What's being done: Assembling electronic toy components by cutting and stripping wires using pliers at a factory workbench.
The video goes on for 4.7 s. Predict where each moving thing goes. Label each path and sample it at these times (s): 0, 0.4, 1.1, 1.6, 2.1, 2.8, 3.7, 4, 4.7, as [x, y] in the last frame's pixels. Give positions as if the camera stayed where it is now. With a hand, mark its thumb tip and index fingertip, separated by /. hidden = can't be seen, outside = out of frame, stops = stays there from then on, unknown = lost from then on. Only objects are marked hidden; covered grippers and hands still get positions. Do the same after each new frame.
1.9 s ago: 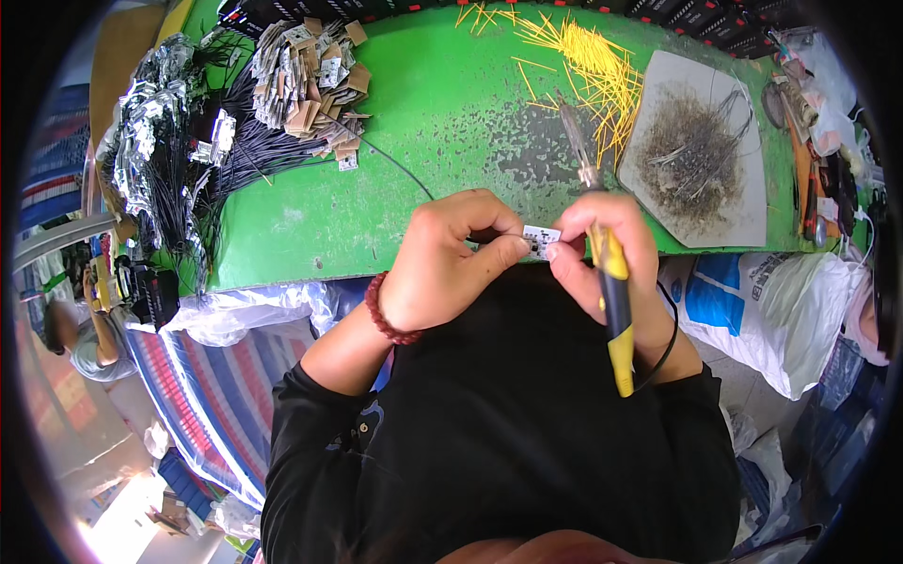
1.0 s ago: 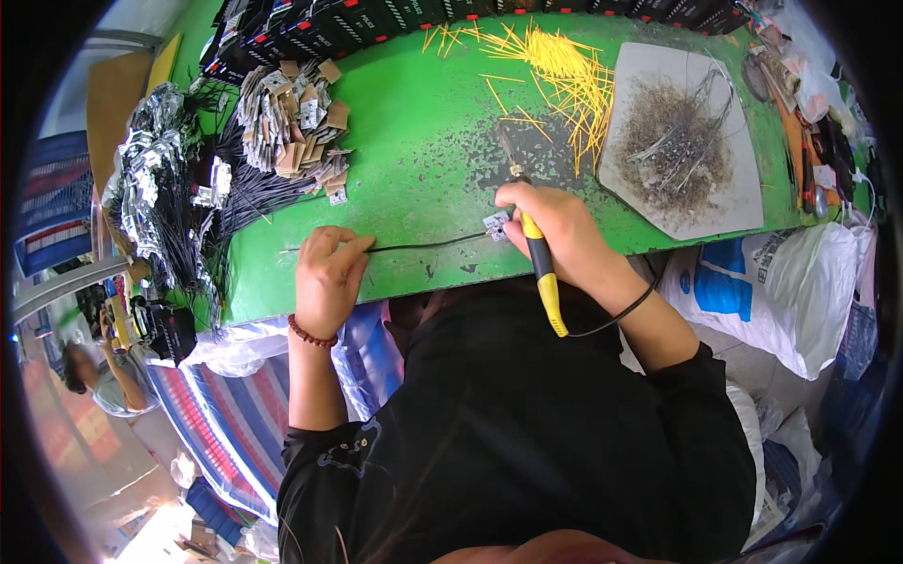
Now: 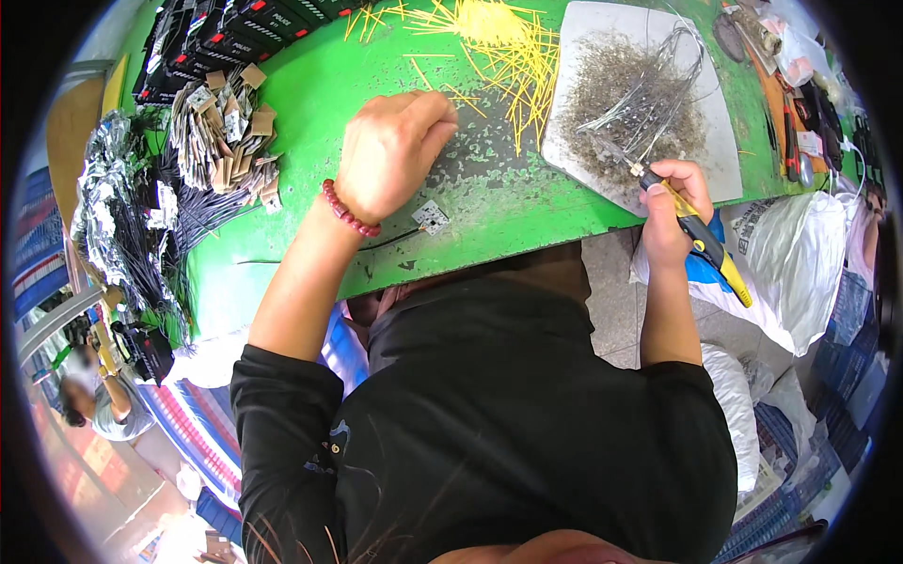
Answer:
yellow and black soldering iron: [687, 220] [676, 210] [692, 209] [587, 207] [584, 227] [568, 238] [607, 220] stops
left hand: [449, 128]/[442, 120] [466, 105]/[461, 97] [452, 108]/[448, 98] [423, 225]/[424, 219] [429, 219]/[429, 214] [433, 212]/[435, 211] [435, 213]/[435, 211] [435, 187]/[423, 180] [436, 196]/[430, 181]
right hand: [647, 182]/[656, 167] [638, 181]/[644, 166] [666, 185]/[673, 159] [553, 214]/[548, 181] [549, 214]/[552, 195] [527, 233]/[542, 211] [574, 207]/[586, 189] stops

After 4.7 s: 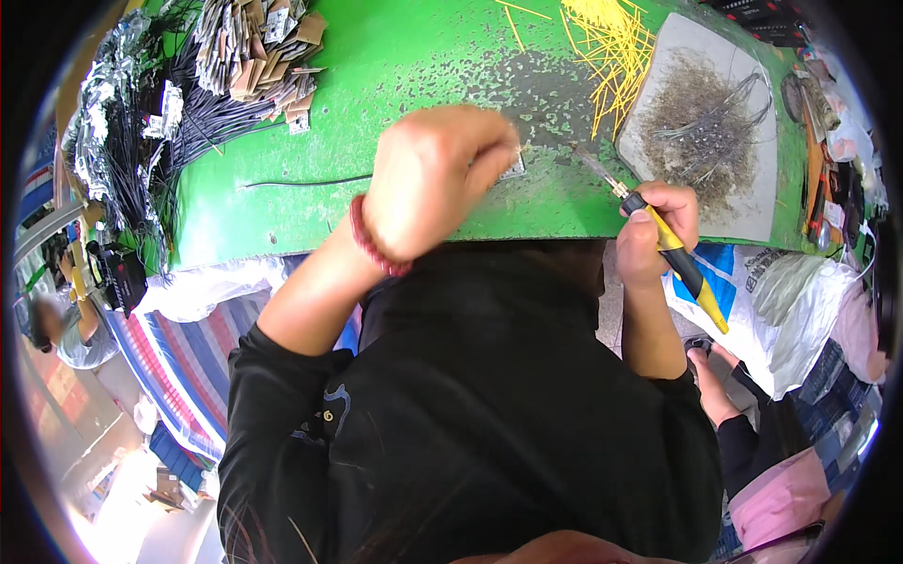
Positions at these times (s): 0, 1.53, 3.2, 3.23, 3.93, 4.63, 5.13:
yellow and black soldering iron: [659, 233] [632, 237] [608, 181] [607, 182] [637, 142] [592, 224] [596, 173]
short yellow wire: [521, 149] hidden [463, 177] stops
bunch of silver strips with black wires: hidden hidden [184, 96] [182, 100] [107, 115] [513, 6] [235, 100]
right hand: [635, 210]/[649, 196] [596, 223]/[613, 203] [571, 147]/[572, 118] [570, 146]/[571, 117] [545, 134]/[592, 52] [483, 180]/[565, 131] [559, 137]/[558, 115]

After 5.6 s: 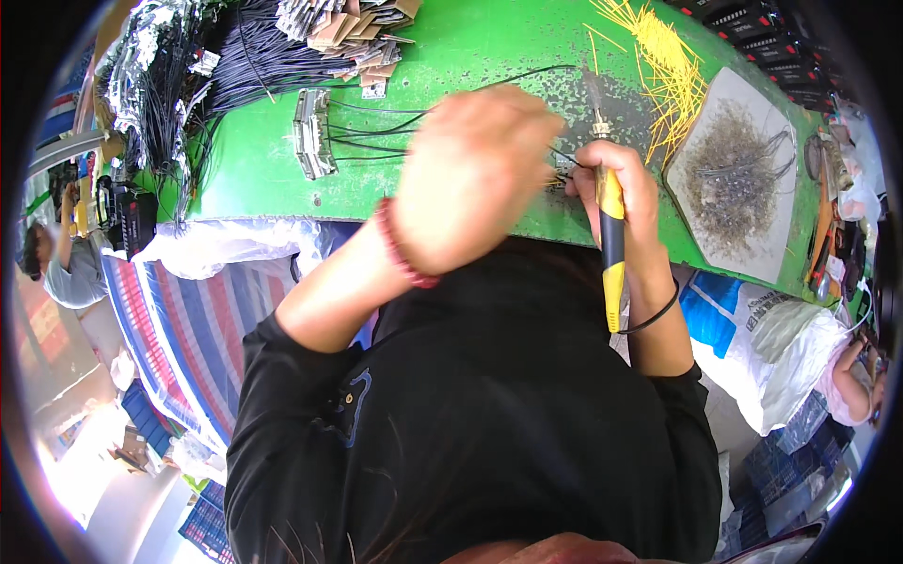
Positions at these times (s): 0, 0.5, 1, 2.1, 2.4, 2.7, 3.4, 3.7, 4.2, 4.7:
yellow and black soldering iron: [611, 200] [628, 205] [639, 214] [654, 228] [751, 274] [741, 272] [705, 258] [677, 248] stops
left hand: [516, 163]/[542, 127] [557, 199]/[562, 190] [564, 190]/[559, 185] [563, 191]/[574, 188] [551, 183]/[557, 177] [552, 178]/[558, 172] [556, 175]/[556, 169] [559, 172]/[558, 170] stops
right hand: [573, 175]/[580, 151] [587, 177]/[602, 150] [590, 189]/[619, 160] [619, 195]/[641, 171] [750, 249]/[750, 213] [727, 239]/[736, 230] [681, 240]/[691, 218] [650, 228]/[656, 214] [636, 232]/[646, 214] [639, 229]/[649, 214]

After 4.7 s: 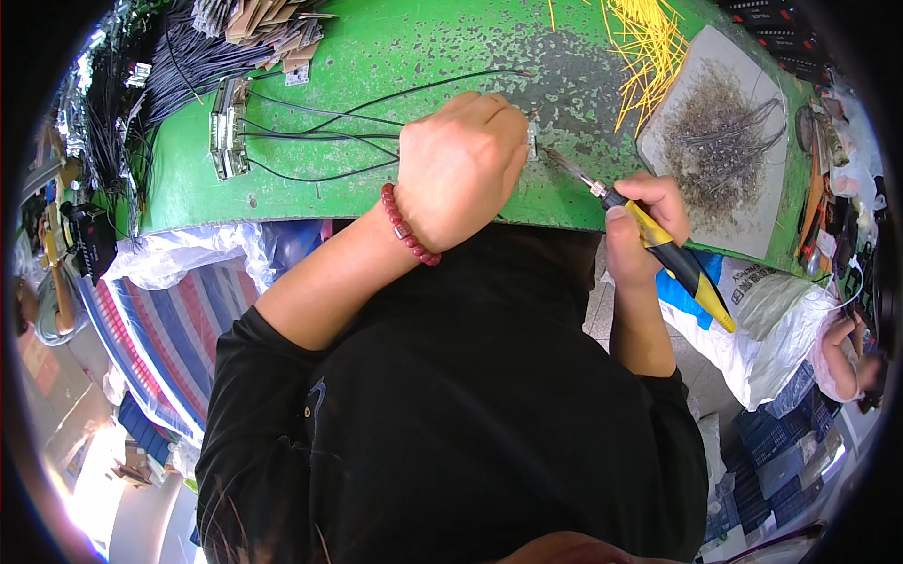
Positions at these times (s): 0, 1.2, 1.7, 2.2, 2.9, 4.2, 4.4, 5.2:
yellow and black soldering iron: [648, 230] [652, 228] [635, 166] [607, 164] [604, 166] [651, 222] stops
right hand: [609, 207]/[621, 189] [617, 204]/[629, 183] [580, 126]/[589, 95] [557, 132]/[577, 96] [553, 138]/[570, 102] [614, 197]/[629, 184] stops

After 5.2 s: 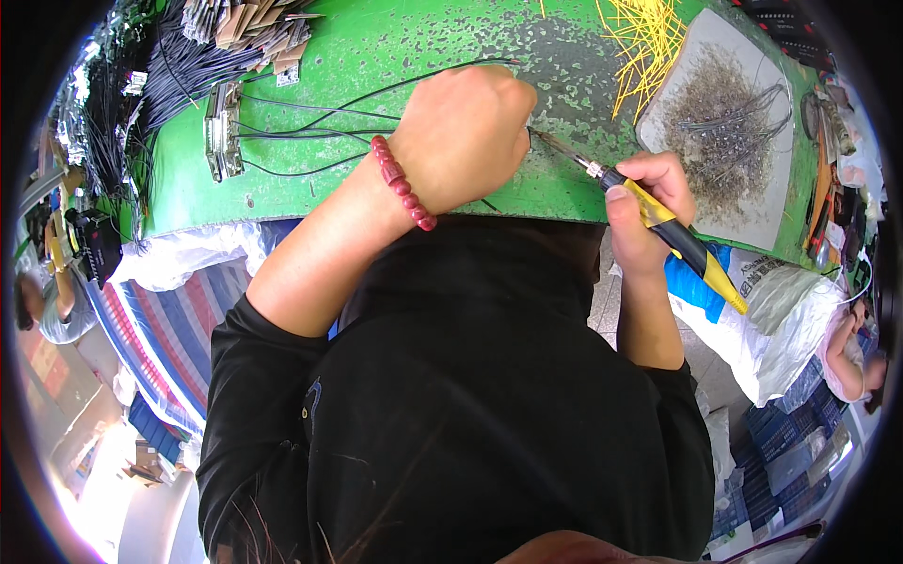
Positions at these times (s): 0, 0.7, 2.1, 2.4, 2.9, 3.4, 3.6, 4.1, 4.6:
yellow and black soldering iron: [648, 210] [657, 211] [608, 214] [589, 178] [604, 174] [588, 164] [611, 157] [552, 153] [578, 161]
left hand: [509, 122]/[497, 121] [508, 120]/[495, 120] [446, 154]/[446, 147] [479, 156]/[481, 133] [484, 140]/[482, 134] [488, 153]/[485, 144] [486, 146]/[483, 142] [487, 153]/[480, 146] [503, 137]/[501, 129]
right hand: [606, 184]/[624, 171] [622, 184]/[638, 171] [538, 168]/[549, 135] [519, 140]/[550, 106] [530, 141]/[558, 103] [519, 145]/[543, 98] [542, 128]/[555, 89] [535, 138]/[503, 117] [547, 147]/[548, 101]

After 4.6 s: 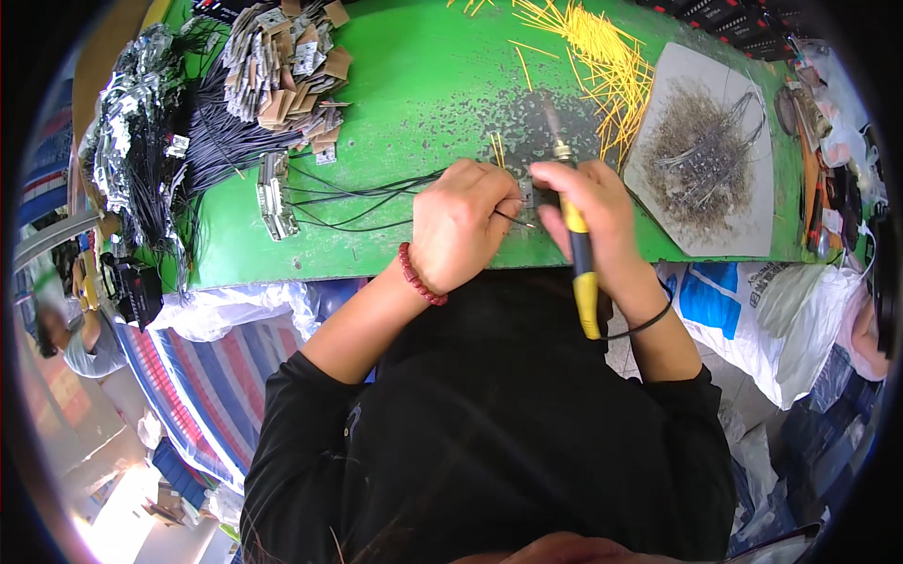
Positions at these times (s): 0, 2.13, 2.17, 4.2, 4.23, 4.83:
yellow and black soldering iron: [573, 216] [629, 268] [628, 268] [635, 260] stops
right hand: [546, 207]/[542, 169] [593, 254]/[608, 237] [593, 254]/[608, 237] [607, 251]/[621, 236] stops

